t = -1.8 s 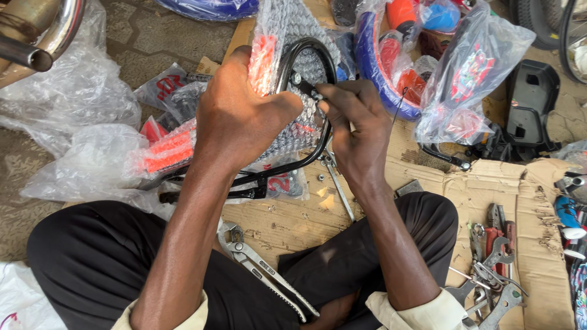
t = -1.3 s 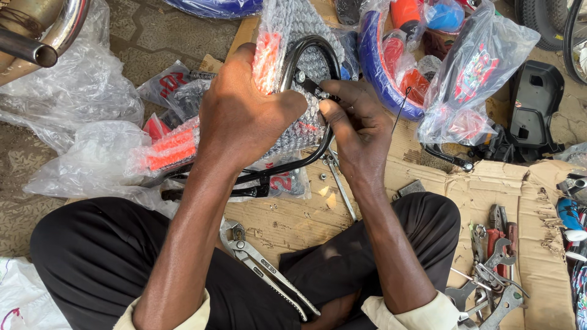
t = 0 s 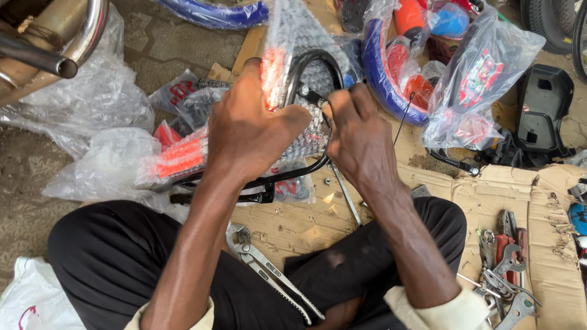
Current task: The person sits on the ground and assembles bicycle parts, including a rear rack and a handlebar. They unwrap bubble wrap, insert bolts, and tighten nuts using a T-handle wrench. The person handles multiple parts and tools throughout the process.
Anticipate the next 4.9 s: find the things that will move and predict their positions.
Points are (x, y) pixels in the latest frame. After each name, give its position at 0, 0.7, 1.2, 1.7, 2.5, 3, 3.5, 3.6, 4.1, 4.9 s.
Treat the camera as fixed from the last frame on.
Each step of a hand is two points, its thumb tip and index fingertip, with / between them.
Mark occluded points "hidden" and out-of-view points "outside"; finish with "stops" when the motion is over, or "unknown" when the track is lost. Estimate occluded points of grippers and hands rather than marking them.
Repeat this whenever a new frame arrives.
bubble-wrapped orange bicycle rear rack with black loop: (289, 99) (357, 32) (263, 63) (207, 61) (257, 57) (258, 54) (261, 62) (258, 63) (263, 68) (264, 71)
silver three-way socket wrench: hidden (337, 170) (337, 170) (337, 170) (337, 151) (356, 151) (323, 129) (321, 130) (320, 137) (321, 139)
left hand: (298, 114)/(266, 75) (349, 53)/outside (263, 118)/(234, 69) (210, 118)/(191, 83) (265, 91)/(227, 57) (268, 91)/(240, 53) (282, 103)/(243, 61) (288, 107)/(245, 63) (288, 109)/(253, 69) (288, 113)/(249, 70)
right hand: (340, 121)/(335, 103) (427, 44)/(433, 25) (305, 86)/(317, 103) (288, 105)/(304, 83) (337, 156)/(334, 146) (353, 161)/(350, 144) (329, 134)/(324, 124) (335, 138)/(325, 123) (339, 145)/(358, 135) (332, 142)/(324, 149)

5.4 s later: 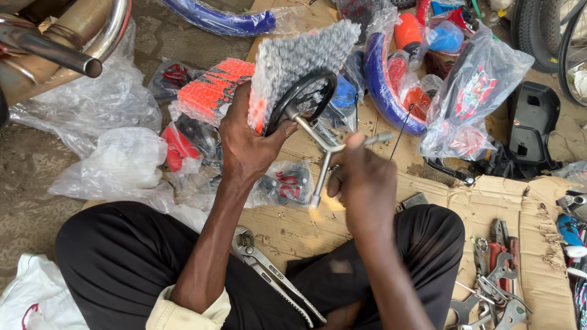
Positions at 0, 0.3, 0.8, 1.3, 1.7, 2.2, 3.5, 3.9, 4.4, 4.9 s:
bubble-wrapped orange bicycle rear rack with black loop: (277, 78) (269, 74) (269, 72) (269, 74) (265, 80) (264, 75) (267, 82) (268, 83) (258, 76) (265, 79)
silver three-way socket wrench: (329, 150) (332, 143) (326, 144) (321, 146) (322, 149) (319, 149) (318, 153) (318, 154) (343, 144) (335, 140)
left hand: (298, 121)/(265, 81) (293, 119)/(261, 80) (293, 121)/(258, 82) (291, 123)/(256, 83) (293, 128)/(257, 89) (293, 120)/(260, 83) (292, 124)/(260, 87) (292, 126)/(262, 89) (277, 107)/(248, 76) (284, 111)/(257, 84)
right hand: (348, 140)/(336, 162) (348, 167)/(349, 155) (336, 146)/(325, 165) (312, 163)/(326, 144) (336, 137)/(323, 147) (326, 174)/(341, 164) (313, 155)/(324, 146) (328, 144)/(305, 149) (335, 145)/(340, 131) (337, 136)/(331, 141)

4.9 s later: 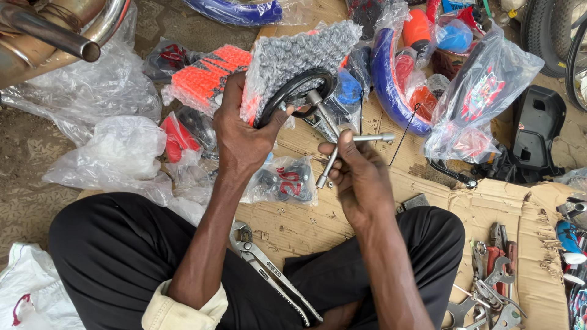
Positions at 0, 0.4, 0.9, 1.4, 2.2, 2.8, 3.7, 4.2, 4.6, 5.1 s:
bubble-wrapped orange bicycle rear rack with black loop: (271, 75) (275, 78) (276, 79) (275, 80) (276, 81) (275, 80) (276, 82) stops
silver three-way socket wrench: (340, 139) (333, 144) (347, 140) (336, 144) (342, 144) (341, 141) (350, 136) (342, 145) (348, 167) (343, 149)
left hand: (290, 108)/(264, 80) (290, 112)/(266, 79) (293, 114)/(268, 82) (293, 114)/(268, 82) (293, 116)/(269, 83) (294, 113)/(267, 82) (294, 115)/(269, 86) (291, 115)/(268, 88) (292, 113)/(267, 82) (295, 119)/(268, 88)
right hand: (343, 136)/(336, 140) (339, 147)/(343, 138) (353, 137)/(341, 140) (343, 158)/(351, 132) (338, 154)/(344, 136) (345, 147)/(348, 133) (346, 152)/(354, 132) (347, 139)/(328, 144) (331, 154)/(331, 147) (331, 135)/(332, 117)

